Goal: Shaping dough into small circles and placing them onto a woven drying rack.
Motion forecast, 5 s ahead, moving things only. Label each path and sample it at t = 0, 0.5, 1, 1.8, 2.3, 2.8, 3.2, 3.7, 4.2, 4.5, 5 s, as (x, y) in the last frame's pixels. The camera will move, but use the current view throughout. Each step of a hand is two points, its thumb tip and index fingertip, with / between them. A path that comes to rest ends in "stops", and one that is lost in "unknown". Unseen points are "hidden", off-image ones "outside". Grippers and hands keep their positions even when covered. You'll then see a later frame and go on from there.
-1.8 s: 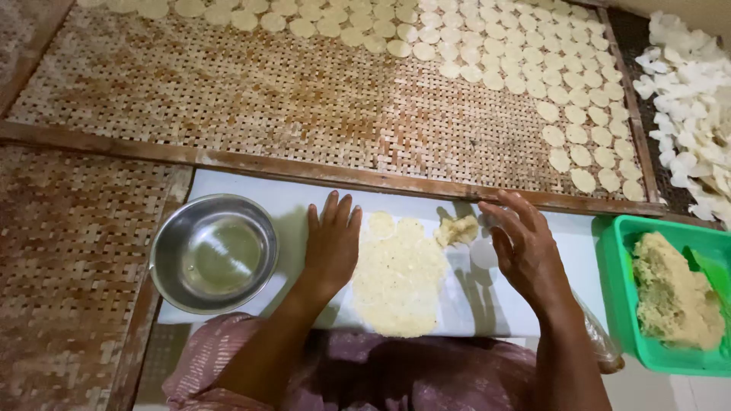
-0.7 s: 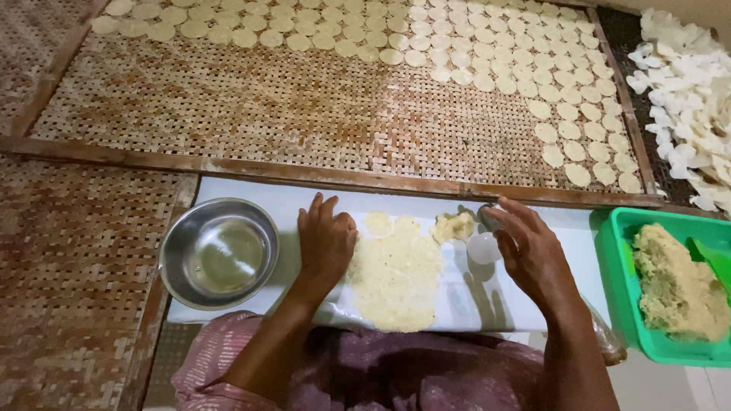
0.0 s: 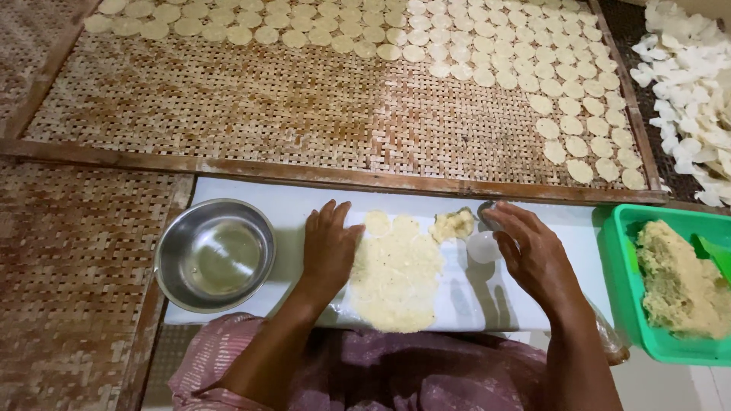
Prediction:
small dough scrap: hidden hidden hidden hidden hidden (354, 269) (351, 273) (351, 265) (366, 261) (381, 255) (465, 220)
left hand: (360, 233)/(360, 231) (339, 245)/(350, 233) (341, 253)/(349, 253) (350, 265)/(347, 262) (350, 275)/(346, 271) (347, 271)/(347, 269) (336, 270)/(338, 242) (343, 264)/(351, 253) (364, 261)/(360, 231) (382, 260)/(371, 226) (359, 236)/(353, 208)
right hand: (499, 236)/(486, 212) (497, 240)/(486, 217) (498, 241)/(484, 215) (500, 247)/(487, 218) (497, 248)/(486, 221) (498, 248)/(485, 220) (498, 248)/(485, 221) (496, 249)/(484, 222) (437, 261)/(427, 238) (382, 275)/(379, 245) (473, 220)/(478, 211)

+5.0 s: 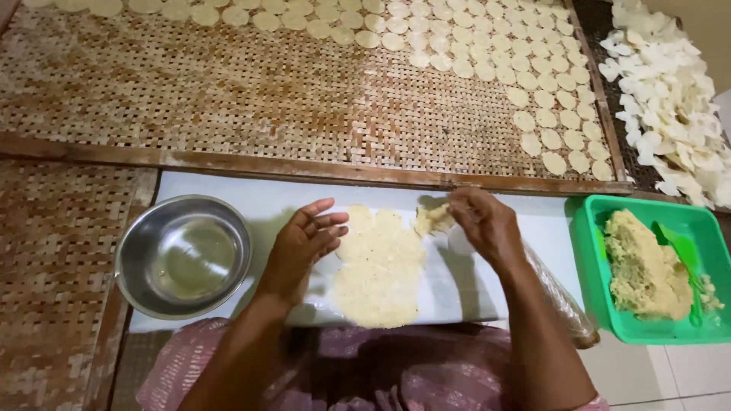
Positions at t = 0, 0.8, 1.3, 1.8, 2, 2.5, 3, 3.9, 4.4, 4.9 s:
left hand: (337, 232)/(329, 202) (327, 221)/(319, 193) (327, 219)/(315, 193) (329, 221)/(320, 195) (330, 221)/(322, 194) (330, 221)/(322, 196) stops
right hand: (451, 213)/(456, 203) (458, 210)/(447, 205) (466, 209)/(462, 203) (384, 241)/(362, 232) (382, 245)/(360, 234) (373, 245)/(367, 237) (374, 242)/(367, 234) (384, 238)/(379, 236) (379, 234)/(381, 232) (391, 238)/(383, 236)

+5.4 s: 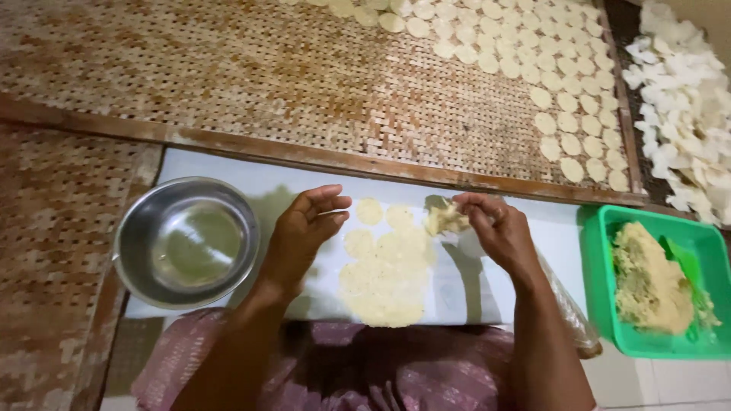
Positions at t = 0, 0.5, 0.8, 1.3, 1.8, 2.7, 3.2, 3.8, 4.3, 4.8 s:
right hand: (469, 211)/(458, 203) (463, 212)/(455, 204) (475, 212)/(460, 198) (414, 238)/(384, 229) (426, 235)/(408, 231) (420, 234)/(408, 232) (428, 240)/(421, 241) (463, 210)/(460, 214) (459, 208)/(458, 208) (467, 215)/(462, 209)

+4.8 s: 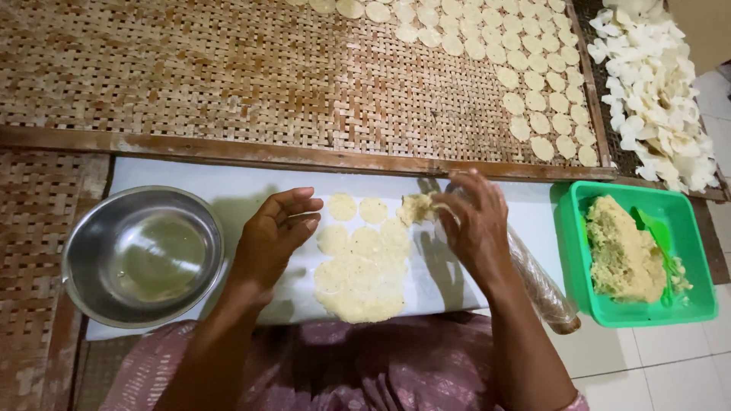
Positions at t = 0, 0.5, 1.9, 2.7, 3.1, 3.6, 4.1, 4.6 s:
right hand: (440, 206)/(434, 201) (416, 248)/(415, 239) (412, 246)/(413, 237) (440, 204)/(435, 200) (442, 204)/(445, 201) (445, 218)/(432, 200) (365, 268)/(343, 265) (353, 263)/(339, 263)

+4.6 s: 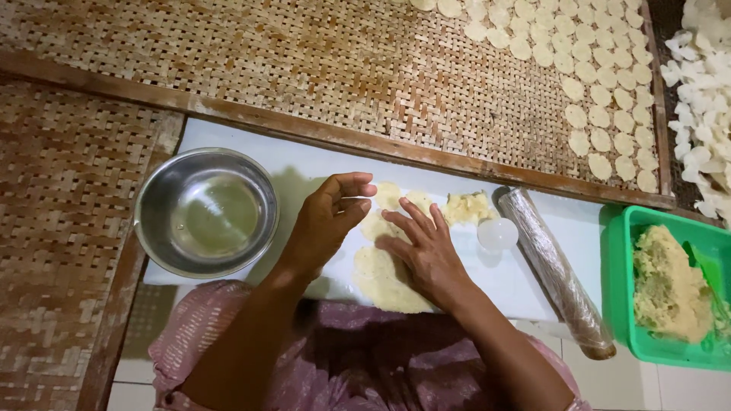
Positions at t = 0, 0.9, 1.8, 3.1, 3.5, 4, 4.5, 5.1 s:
right hand: (394, 248)/(381, 246) (403, 247)/(396, 244) (395, 252)/(389, 251) (400, 245)/(399, 244) (405, 244)/(402, 240) (397, 245)/(402, 245) (431, 238)/(424, 237) (400, 253)/(400, 251)

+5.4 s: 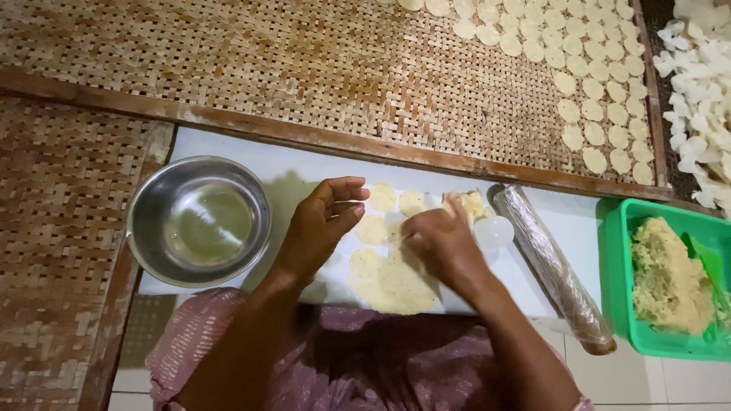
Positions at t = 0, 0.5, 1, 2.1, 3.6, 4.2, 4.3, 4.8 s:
dough edge trimming: hidden hidden hidden (434, 285) (421, 290) (428, 290) (426, 291) (418, 292)
right hand: (408, 242)/(408, 238) (493, 210)/(476, 192) (495, 207)/(479, 184) (456, 295)/(445, 263) (432, 301)/(427, 296) (428, 311)/(429, 278) (426, 315)/(426, 281) (424, 309)/(428, 299)

